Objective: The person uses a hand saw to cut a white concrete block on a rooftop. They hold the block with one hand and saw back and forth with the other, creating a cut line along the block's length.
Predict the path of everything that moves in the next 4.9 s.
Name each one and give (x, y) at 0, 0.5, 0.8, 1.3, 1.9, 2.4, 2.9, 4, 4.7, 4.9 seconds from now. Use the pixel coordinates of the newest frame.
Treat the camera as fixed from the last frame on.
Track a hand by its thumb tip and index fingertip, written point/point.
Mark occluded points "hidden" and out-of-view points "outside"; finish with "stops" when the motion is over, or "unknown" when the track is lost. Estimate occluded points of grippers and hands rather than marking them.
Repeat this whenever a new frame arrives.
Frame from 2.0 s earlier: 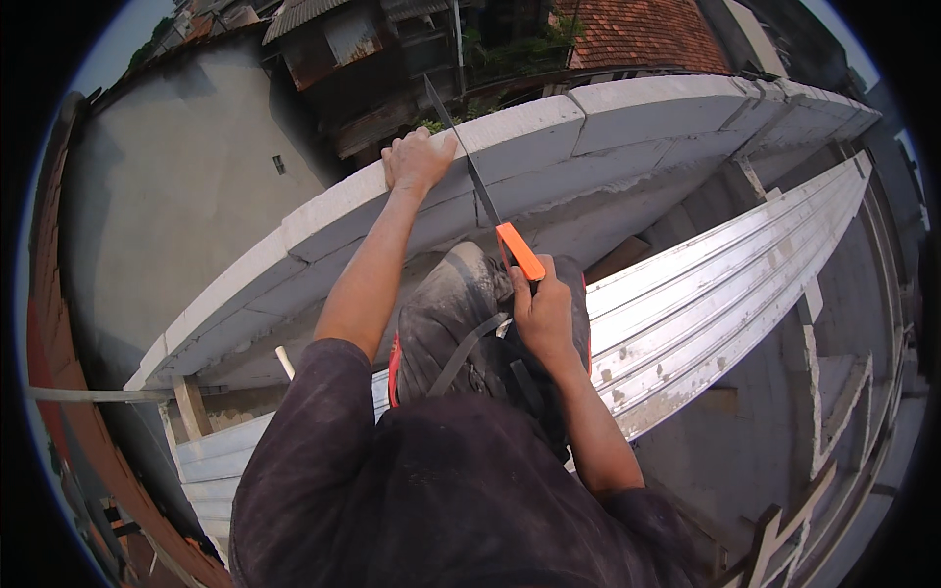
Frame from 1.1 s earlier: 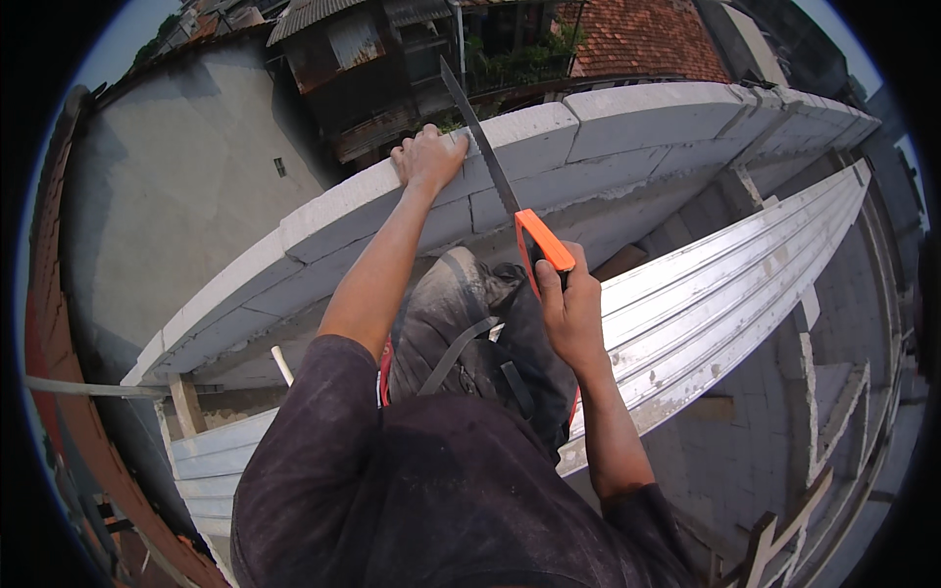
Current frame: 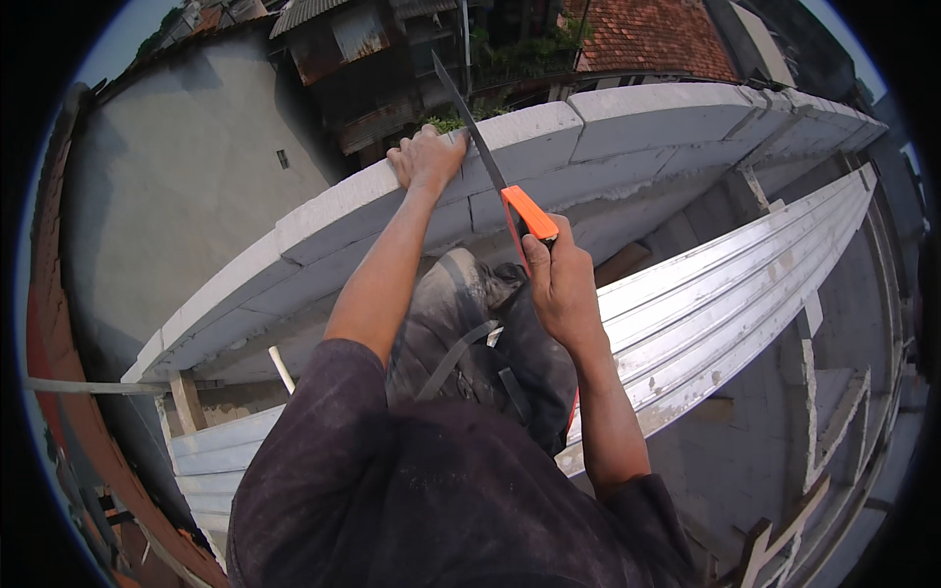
hand saw with orange handle: (497, 179) (500, 181) (535, 263) (535, 267) (518, 230) (515, 224) (508, 210) (496, 179) (527, 266) (511, 225)
left hand: (463, 133)/(433, 137) (458, 131)/(435, 135) (449, 135)/(431, 139) stops
right hand: (529, 237)/(537, 222) (536, 242)/(543, 236) (576, 332)/(576, 318) (573, 345)/(573, 332) (554, 301)/(560, 290) (551, 297)/(556, 288) (543, 274)/(548, 271) (533, 218)/(546, 223) (564, 347)/(567, 339) (544, 290)/(551, 283)

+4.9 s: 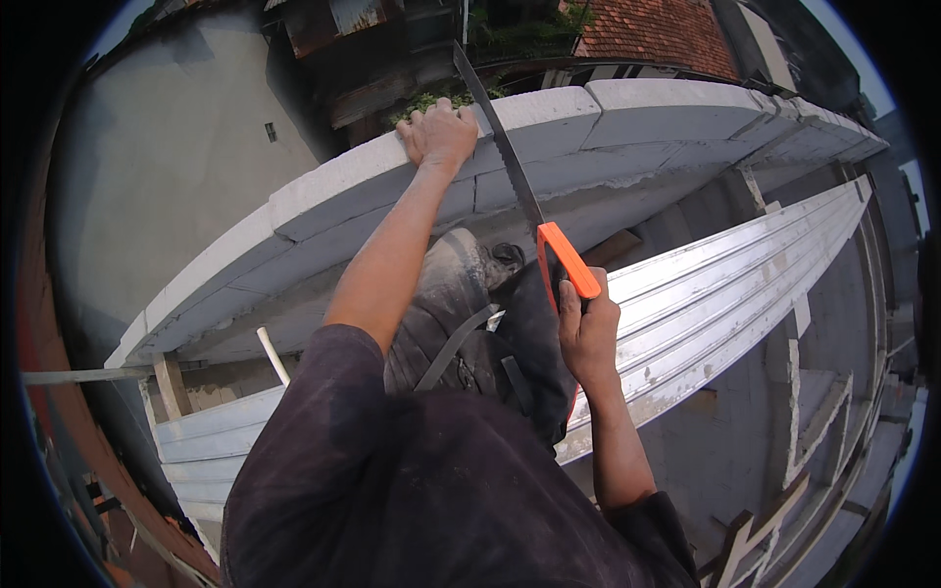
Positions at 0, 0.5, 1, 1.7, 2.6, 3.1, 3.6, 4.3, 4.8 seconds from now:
hand saw with orange handle: (532, 210) (537, 238) (536, 247) (515, 155) (537, 228) (543, 255) (542, 273) (520, 150) (517, 166)
right hand: (563, 281)/(568, 274) (566, 311)/(567, 308) (564, 325)/(565, 311) (540, 198)/(550, 204) (568, 300)/(572, 291) (566, 334)/(570, 318) (560, 355)/(567, 337) (542, 181)/(558, 189) (543, 215)/(552, 220)

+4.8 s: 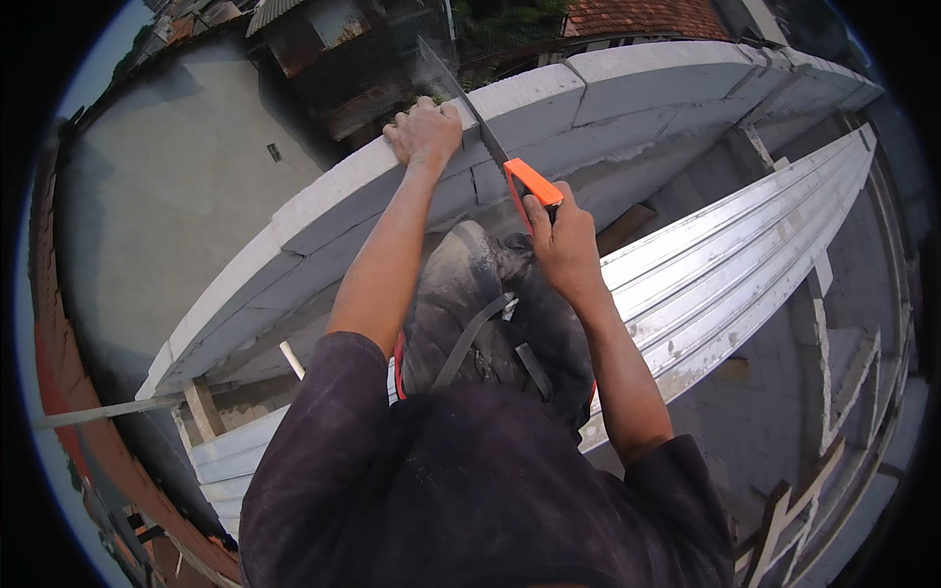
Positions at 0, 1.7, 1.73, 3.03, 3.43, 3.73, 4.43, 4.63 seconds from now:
hand saw with orange handle: (498, 156) (524, 199) (531, 217) (504, 168) (534, 241) (512, 181) (687, 311) (692, 315)
left hand: (444, 109)/(427, 112) (437, 112)/(421, 114) (438, 113)/(421, 114) (443, 107)/(426, 110) (439, 111)/(422, 114) (433, 107)/(418, 110) (467, 147)/(438, 98) (468, 146)/(439, 99)
right hand: (532, 199)/(543, 203) (557, 262)/(571, 265) (563, 270)/(575, 270) (535, 229)/(548, 224) (557, 300)/(565, 288) (532, 238)/(546, 231) (666, 386)/(659, 383) (669, 390)/(663, 388)

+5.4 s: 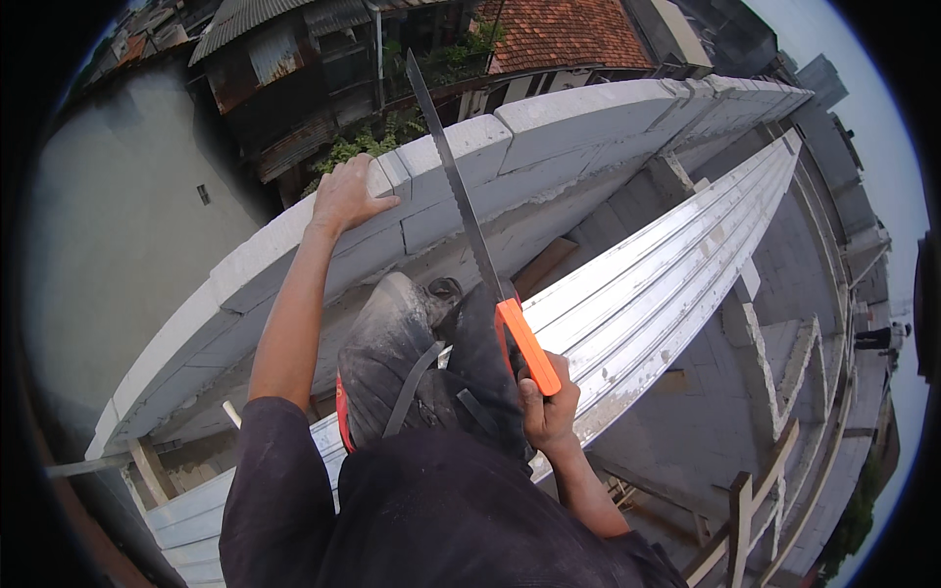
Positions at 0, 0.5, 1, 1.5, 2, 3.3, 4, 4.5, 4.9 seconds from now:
hand saw with orange handle: (490, 279) (465, 231) (449, 186) stops
right hand: (524, 379)/(530, 358) (498, 335)/(508, 315) (478, 269)/(490, 257) (472, 253)/(485, 246) (469, 253)/(479, 247) (477, 251)/(484, 246) stops

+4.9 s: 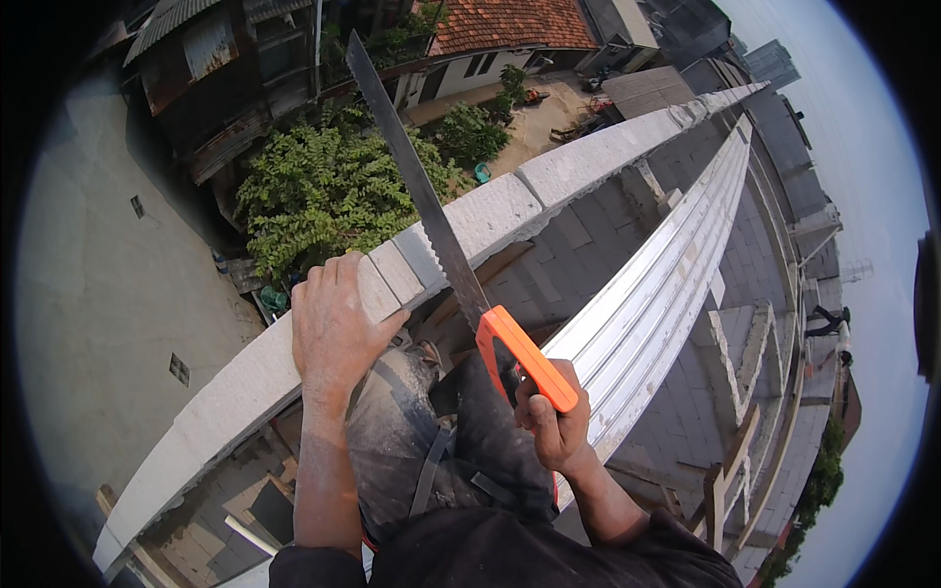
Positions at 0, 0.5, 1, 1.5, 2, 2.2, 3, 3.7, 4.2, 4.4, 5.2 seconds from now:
hand saw with orange handle: (466, 287) (467, 287) (468, 287) (467, 287) (466, 288) (465, 287) (466, 289) (488, 294) (484, 304) (472, 336) (461, 352)
left hand: (398, 314)/(357, 257) (397, 315)/(355, 255) (398, 316)/(356, 258) (395, 315)/(355, 256) (393, 316)/(354, 255) (392, 316)/(354, 255) (393, 315)/(357, 257) (365, 290)/(333, 238) (393, 277)/(349, 234) (375, 262)/(343, 241) (382, 263)/(350, 243)

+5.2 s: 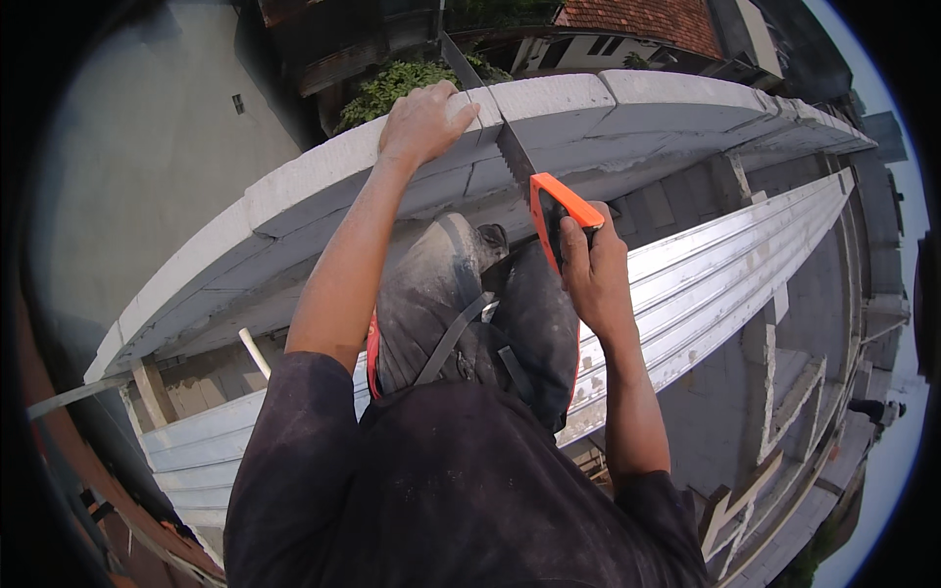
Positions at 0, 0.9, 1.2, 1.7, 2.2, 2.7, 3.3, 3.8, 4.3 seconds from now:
hand saw with orange handle: (520, 166) (520, 171) (556, 260) (582, 221) (533, 224) (501, 178) (498, 168) (501, 181) (497, 176)
left hand: (474, 110)/(451, 97) (477, 106)/(453, 92) (472, 107)/(447, 93) (455, 99)/(438, 87) (447, 97)/(430, 98) stops
right hand: (573, 222)/(573, 220) (573, 224)/(570, 230) (601, 326)/(594, 318) (630, 322)/(613, 308) (579, 315)/(575, 298) (542, 249)/(546, 243) (546, 224)/(550, 226) (543, 250)/(548, 246) (535, 236)/(541, 229)

